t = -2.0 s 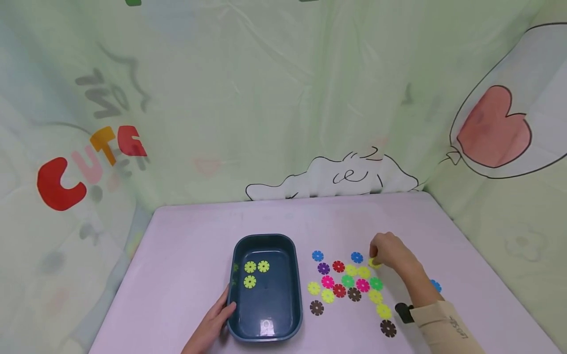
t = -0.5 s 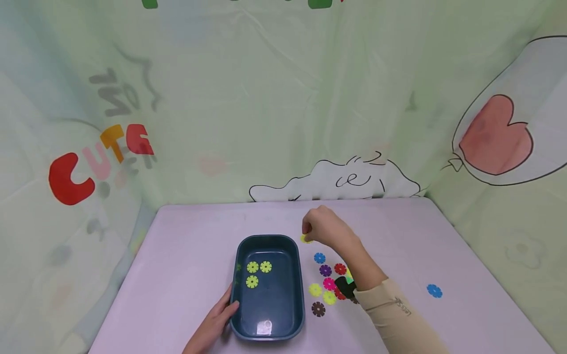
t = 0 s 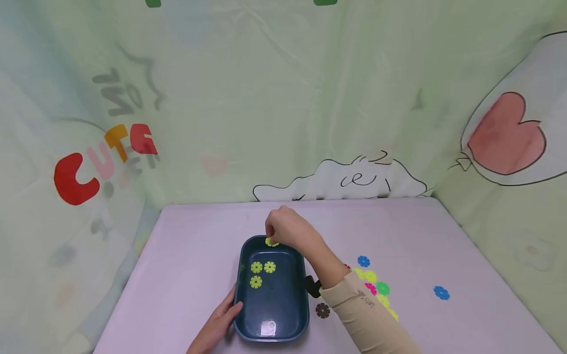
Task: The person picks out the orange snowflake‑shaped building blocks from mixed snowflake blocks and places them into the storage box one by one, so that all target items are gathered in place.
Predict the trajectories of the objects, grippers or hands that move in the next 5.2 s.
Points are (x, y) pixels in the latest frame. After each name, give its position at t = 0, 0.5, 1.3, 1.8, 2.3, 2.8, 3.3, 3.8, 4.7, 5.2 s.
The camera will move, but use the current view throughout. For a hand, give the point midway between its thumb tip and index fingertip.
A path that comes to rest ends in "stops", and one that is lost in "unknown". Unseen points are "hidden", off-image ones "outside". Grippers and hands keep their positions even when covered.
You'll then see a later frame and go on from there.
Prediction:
yellow snowflake block: (272, 242) (264, 249) (265, 271) (268, 279) stops
right hand: (283, 241) (274, 249) (275, 269) (277, 274) (280, 275) (279, 273) (278, 266) (293, 260) (330, 267) (329, 277)

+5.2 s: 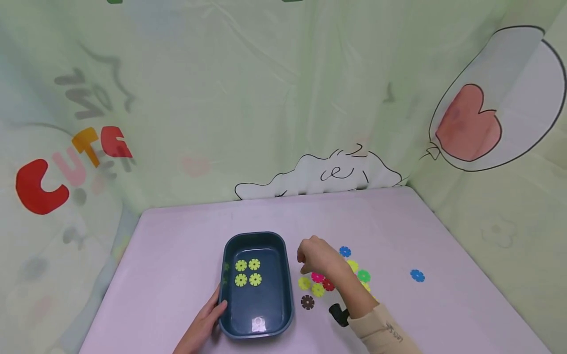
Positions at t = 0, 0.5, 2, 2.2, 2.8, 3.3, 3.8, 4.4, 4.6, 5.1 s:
yellow snowflake block: (304, 283) (304, 283) (301, 283) (301, 282) (306, 281) (305, 263) (299, 259) (270, 260) (257, 260) (240, 269)
right hand: (313, 269) (314, 281) (312, 284) (312, 284) (317, 279) (317, 263) (311, 261) (281, 258) (270, 258) (252, 266)

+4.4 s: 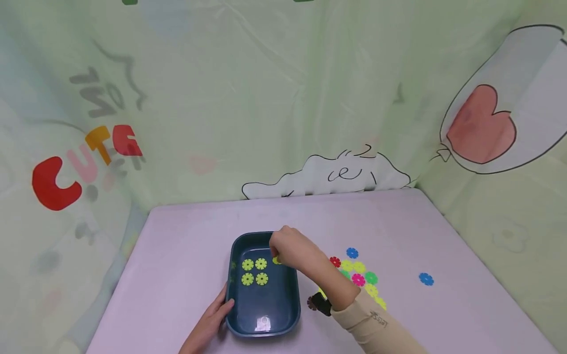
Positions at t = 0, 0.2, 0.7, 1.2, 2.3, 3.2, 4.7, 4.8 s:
yellow snowflake block: (277, 260) (264, 260) (247, 268) (242, 277) (246, 293) stops
right hand: (288, 258) (277, 258) (259, 265) (252, 274) (255, 285) (256, 282) (305, 262) (311, 263)

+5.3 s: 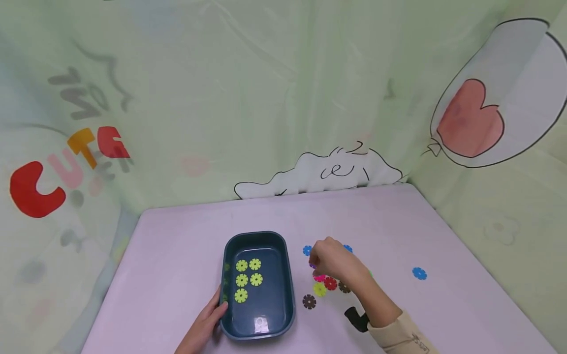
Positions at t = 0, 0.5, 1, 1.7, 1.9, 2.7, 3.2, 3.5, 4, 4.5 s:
yellow snowflake block: (320, 289) (320, 289) (320, 289) (317, 288) (317, 288) (322, 284) (320, 273) (309, 263) (276, 258) (247, 262)
right hand: (324, 273) (329, 283) (330, 289) (328, 289) (330, 291) (334, 284) (330, 274) (320, 264) (288, 255) (259, 261)

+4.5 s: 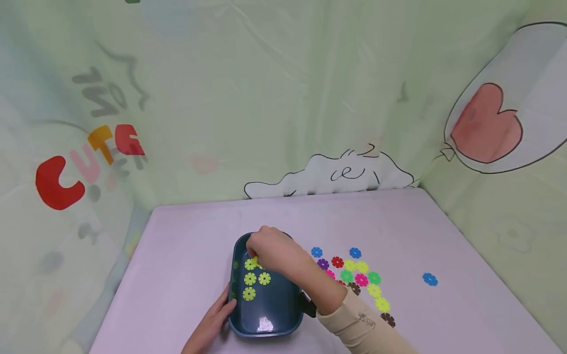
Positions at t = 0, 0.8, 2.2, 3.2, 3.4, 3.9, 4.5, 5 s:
yellow snowflake block: (257, 261) (250, 272) (264, 293) stops
right hand: (268, 260) (262, 271) (272, 288) (273, 290) (271, 288) (281, 274) (332, 256) (357, 262)

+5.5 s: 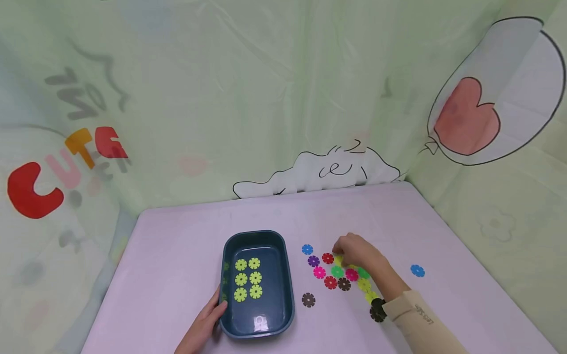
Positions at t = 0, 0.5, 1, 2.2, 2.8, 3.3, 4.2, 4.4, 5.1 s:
yellow snowflake block: (339, 261) (339, 259) (340, 259) (340, 249) (311, 253) (265, 262) (240, 276) (240, 278) (237, 297)
right hand: (350, 261) (351, 262) (351, 263) (350, 249) (321, 253) (277, 260) (251, 272) (251, 275) (248, 293)

